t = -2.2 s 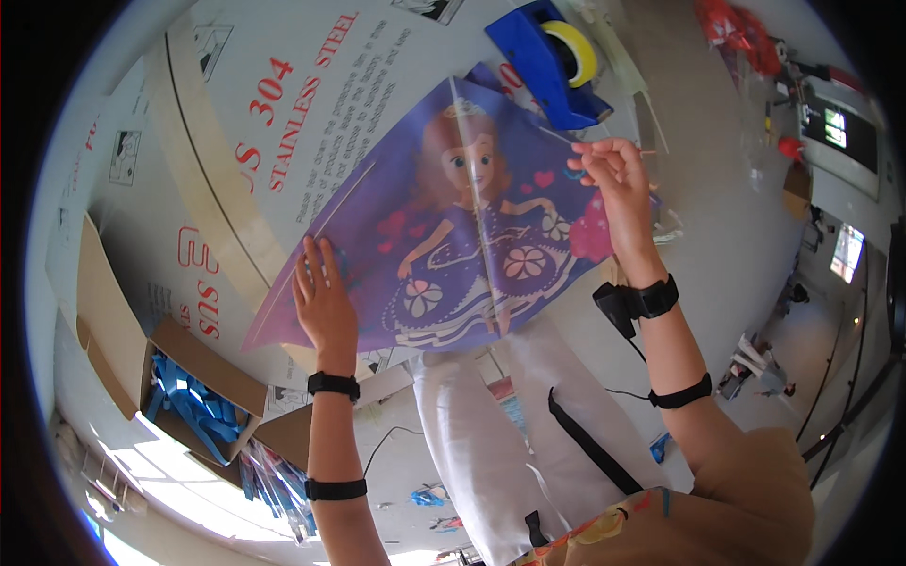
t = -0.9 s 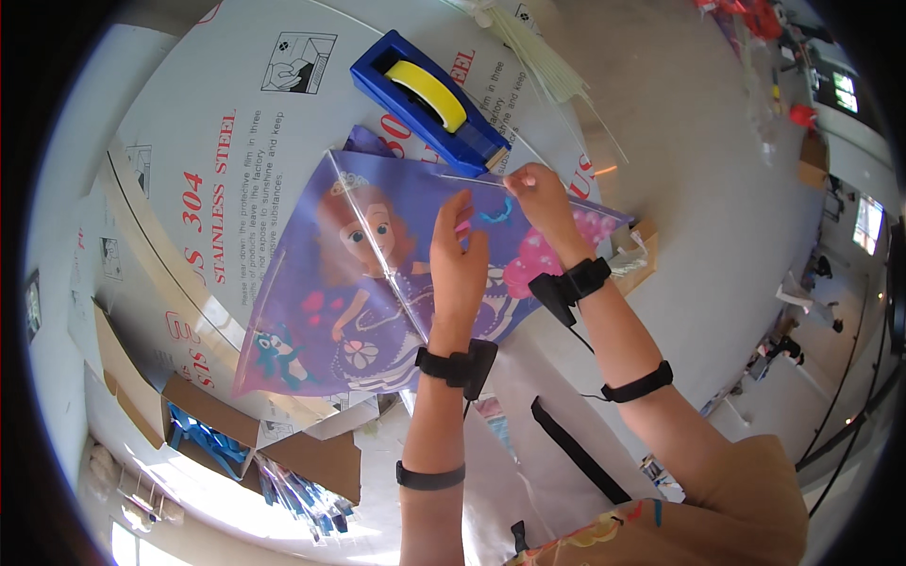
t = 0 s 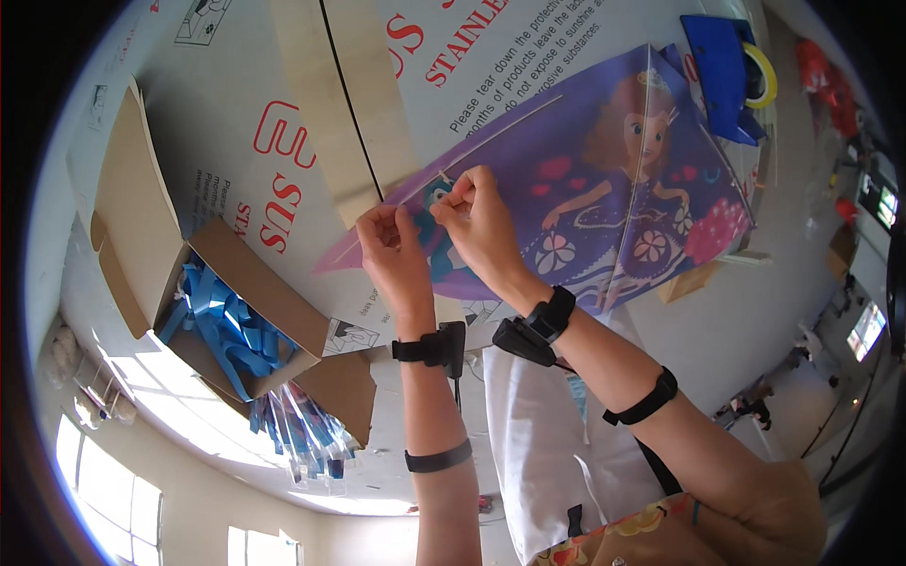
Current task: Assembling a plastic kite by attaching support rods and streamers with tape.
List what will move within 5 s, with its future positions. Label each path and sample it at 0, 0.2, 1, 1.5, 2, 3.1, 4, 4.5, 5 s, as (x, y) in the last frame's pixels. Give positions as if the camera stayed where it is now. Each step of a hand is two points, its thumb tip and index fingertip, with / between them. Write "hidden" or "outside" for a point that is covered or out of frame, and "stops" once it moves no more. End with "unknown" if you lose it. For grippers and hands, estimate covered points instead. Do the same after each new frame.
purple princess kite: (623, 195) (612, 194) (611, 195) (622, 194) (620, 197) (610, 195) (603, 199) (609, 193) (621, 196)
left hand: (400, 207)/(394, 212) (399, 203)/(394, 209) (419, 182)/(406, 207) (419, 179)/(407, 203) (426, 193)/(412, 206) (469, 207)/(458, 156) (578, 200)/(593, 154) (627, 171)/(647, 138) (589, 137)/(578, 97)
right hand: (435, 204)/(458, 190) (425, 199)/(450, 186) (429, 192)/(454, 182) (498, 222)/(516, 221) (540, 243)/(557, 238) (627, 258)/(631, 251) (663, 220)/(673, 187) (683, 199)/(685, 166) (708, 208)/(715, 187)

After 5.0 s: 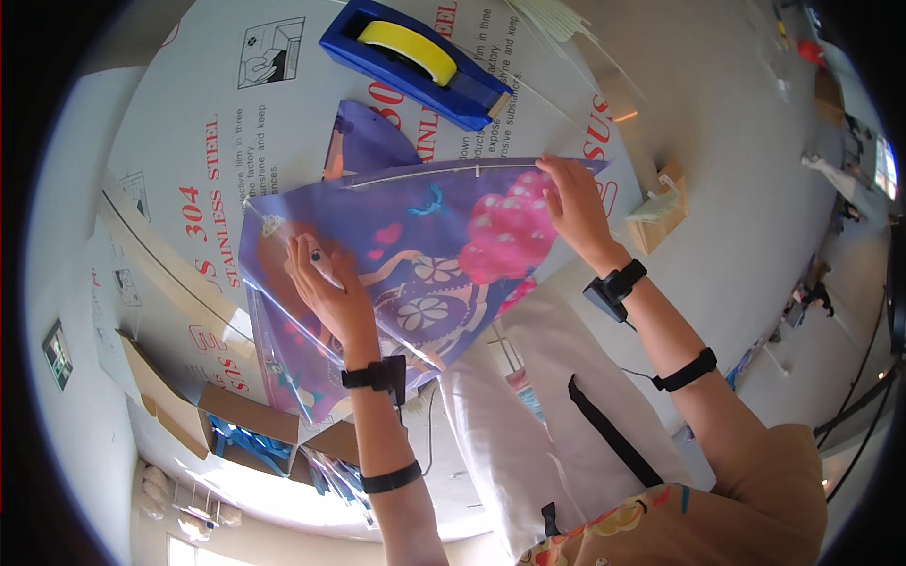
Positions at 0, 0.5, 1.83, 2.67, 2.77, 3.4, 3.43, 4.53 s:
purple princess kite: (375, 290) (357, 304) (367, 280) (360, 269) (355, 281) (363, 306) (368, 310) (382, 304)
left hand: (334, 253)/(301, 236) (312, 382)/(282, 382) (322, 372)/(293, 368) (323, 376)/(298, 384) (326, 380)/(304, 390) (400, 356)/(396, 341) (401, 358)/(398, 344) (409, 340)/(392, 324)
right hand: (550, 192)/(541, 167) (497, 234)/(476, 216) (615, 400)/(614, 388) (596, 341)/(594, 338) (601, 334)/(598, 334) (555, 399)/(550, 406) (551, 399)/(547, 404) (478, 320)/(475, 299)

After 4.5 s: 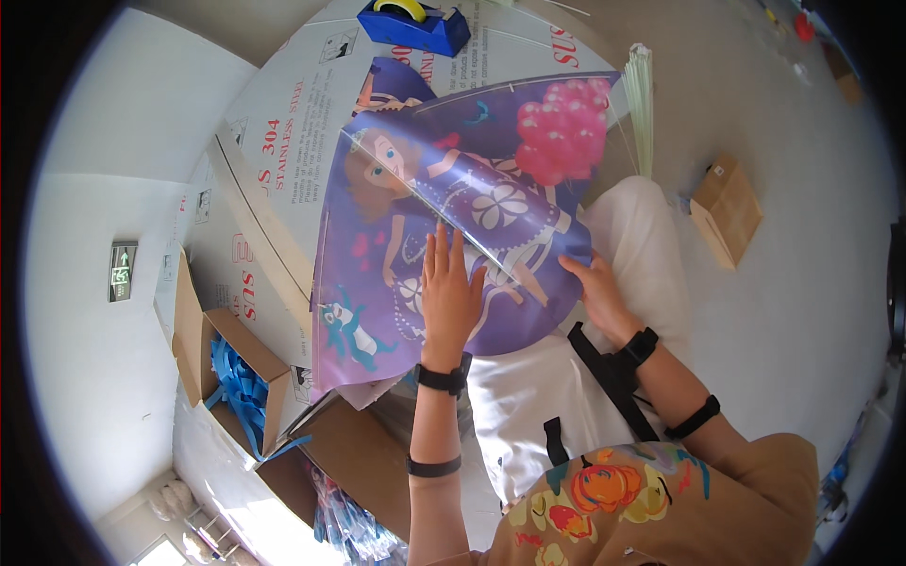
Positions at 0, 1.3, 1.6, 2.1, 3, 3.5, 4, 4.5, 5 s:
purple princess kite: (453, 219) (457, 211) (450, 211) (420, 248) (389, 343) (389, 335) (369, 289) (288, 217) (364, 82)
left hand: (481, 270)/(461, 234) (355, 158)/(334, 158) (328, 155)/(324, 155) (242, 247)/(233, 232) (149, 428)/(141, 399) (101, 390)/(84, 347) unknown
right hand: (566, 255)/(561, 247) (565, 260)/(563, 256) (559, 260)/(556, 255) (576, 237)/(573, 243) (588, 234)/(581, 232) (571, 253)/(563, 239) (545, 266)/(554, 232) (486, 303)/(522, 232) (734, 202)/(707, 120)

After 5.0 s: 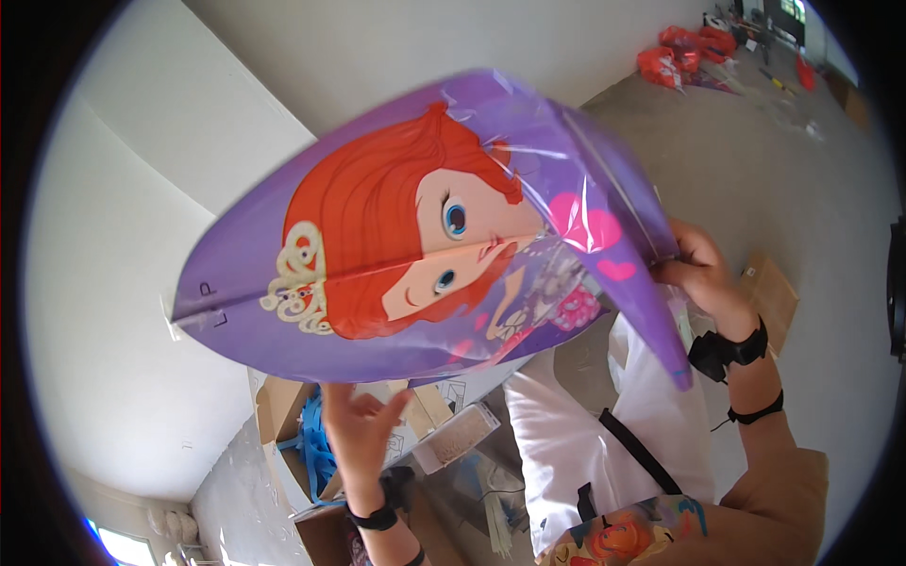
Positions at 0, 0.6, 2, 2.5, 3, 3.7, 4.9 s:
purple princess kite: (474, 241) (488, 323) (477, 295) (476, 293) stops
blue plastic streamer: hidden hidden hidden hidden (310, 478) (305, 470) (582, 333)
left hand: (409, 395)/(354, 355) (365, 361)/(361, 359) (519, 355)/(496, 332) (516, 355)/(487, 336) (331, 467)/(324, 463) (317, 470)/(310, 473) (554, 346)/(542, 332)
right hand: (650, 274)/(621, 236) (589, 233)/(584, 222) (535, 322)/(526, 300) (536, 333)/(526, 306) (539, 327)/(528, 302) (538, 326)/(527, 300) (624, 325)/(610, 314)

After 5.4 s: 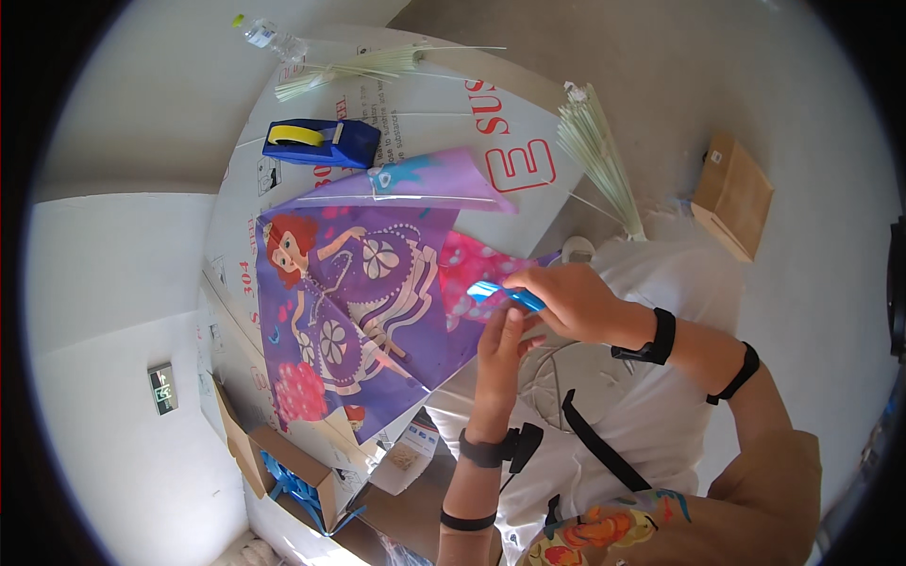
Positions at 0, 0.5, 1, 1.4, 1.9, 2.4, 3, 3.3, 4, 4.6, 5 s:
purple princess kite: (340, 294) (340, 294) (342, 290) (356, 298) (350, 314) stops
blue plastic streamer: (507, 294) (531, 262) (519, 230) (509, 203) (520, 222) (506, 280) (504, 261) (503, 267) (503, 283) (505, 285) (500, 279)
left hand: (529, 319)/(540, 315) (508, 276)/(503, 269) (432, 320)/(396, 292) (446, 365)/(389, 342) (396, 394)/(357, 381) (494, 294)/(489, 282) (493, 272)/(487, 265) (477, 278)/(457, 257) (481, 284)/(464, 272) (483, 290)/(465, 277) (484, 286)/(452, 265)
right hand: (535, 304)/(513, 282) (525, 283)/(514, 260) (466, 206)/(473, 202) (486, 147)/(464, 158) (515, 185)/(499, 193) (505, 294)/(507, 313) (509, 274)/(509, 267) (510, 277)/(514, 274) (505, 284)/(503, 285) stops

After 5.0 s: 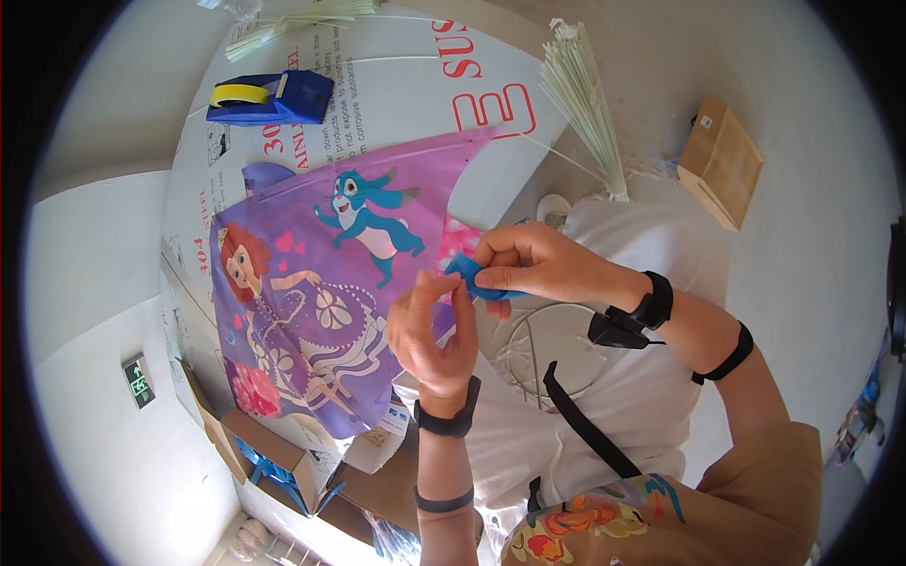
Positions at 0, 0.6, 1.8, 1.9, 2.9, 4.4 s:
blue plastic streamer: (473, 277) (471, 277) (498, 260) (498, 260) (475, 227) (473, 225)
left hand: (453, 283)/(412, 268) (451, 277)/(373, 252) (466, 245)/(435, 210) (466, 243)/(436, 209) (471, 264)/(452, 224) (461, 260)/(455, 218)
right hand: (479, 282)/(480, 286) (479, 281)/(482, 283) (493, 259)/(484, 253) (493, 258)/(484, 252) (470, 228)/(471, 223) (503, 233)/(488, 229)

